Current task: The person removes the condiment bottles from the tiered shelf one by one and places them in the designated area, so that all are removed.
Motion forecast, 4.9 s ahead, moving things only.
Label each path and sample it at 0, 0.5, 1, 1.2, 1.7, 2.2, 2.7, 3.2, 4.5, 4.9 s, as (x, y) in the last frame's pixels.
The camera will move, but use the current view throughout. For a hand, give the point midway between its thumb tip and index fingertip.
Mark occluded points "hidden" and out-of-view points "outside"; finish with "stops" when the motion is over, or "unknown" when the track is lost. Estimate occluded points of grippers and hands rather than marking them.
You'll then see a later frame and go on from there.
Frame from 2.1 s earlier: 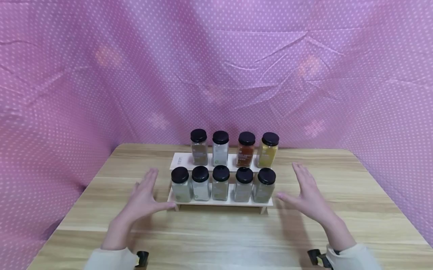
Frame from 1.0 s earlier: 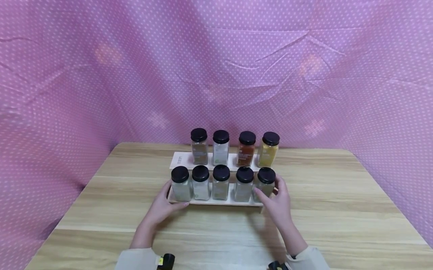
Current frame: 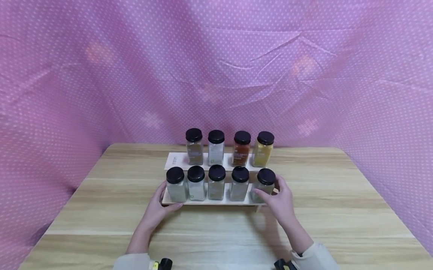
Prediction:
black-lidded jar of dark brown spice: (263, 185) (279, 185) (288, 175) (287, 172) (281, 165) (278, 163) (276, 162) stops
right hand: (258, 182) (274, 181) (283, 173) (282, 170) (275, 163) (272, 160) (269, 160) (270, 160) (286, 166) (285, 172)

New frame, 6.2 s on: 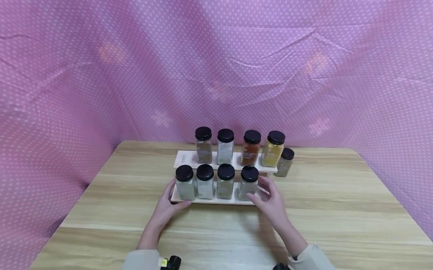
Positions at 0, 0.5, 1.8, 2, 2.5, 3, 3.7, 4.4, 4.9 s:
black-lidded jar of greyish spice: (248, 184) (248, 183) (259, 188) (265, 190) (283, 195) (299, 194) (309, 186) (310, 173) (308, 167)
right hand: (250, 186) (243, 183) (252, 189) (258, 191) (277, 195) (294, 194) (302, 187) (304, 172) (303, 167)

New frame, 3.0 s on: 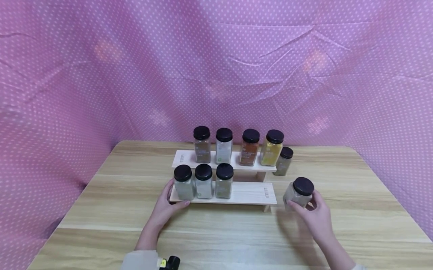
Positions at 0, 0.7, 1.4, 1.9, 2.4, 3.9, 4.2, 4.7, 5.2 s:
black-lidded jar of greyish spice: (298, 194) (307, 185) (309, 172) (307, 166) stops
right hand: (293, 193) (301, 186) (303, 171) (302, 166) (301, 164) (301, 163) (301, 161) (312, 162) (316, 166)

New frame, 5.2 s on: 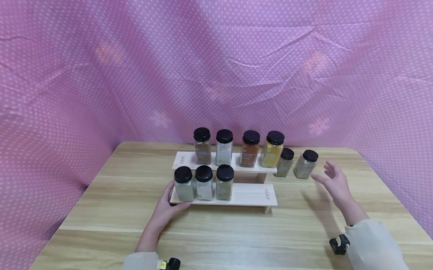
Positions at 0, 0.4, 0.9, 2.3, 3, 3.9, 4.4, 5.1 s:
black-lidded jar of beige spice: (224, 182) (224, 182) (224, 182) (224, 182) (224, 182) (224, 183) (231, 182) (259, 183)
right hand: (317, 167) (316, 171) (303, 180) (240, 186) (221, 183) (218, 182) (224, 183) (253, 184)

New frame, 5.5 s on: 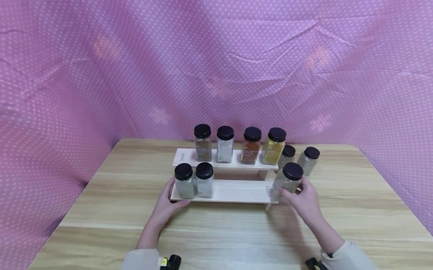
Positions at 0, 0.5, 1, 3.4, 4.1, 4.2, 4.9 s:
black-lidded jar of beige spice: (288, 181) (308, 181) (322, 178) hidden (332, 165) stops
right hand: (281, 182) (302, 181) (315, 179) unknown

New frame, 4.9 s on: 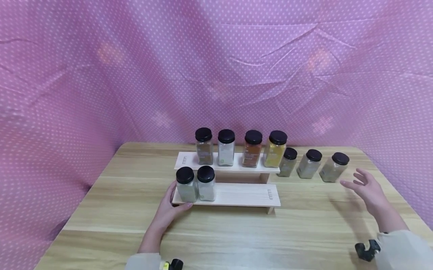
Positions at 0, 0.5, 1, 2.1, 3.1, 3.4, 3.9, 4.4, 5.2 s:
black-lidded jar of white seasoning: (206, 184) (206, 184) (206, 184) (206, 184) (206, 184) (207, 183) (206, 183) (209, 184) (231, 191)

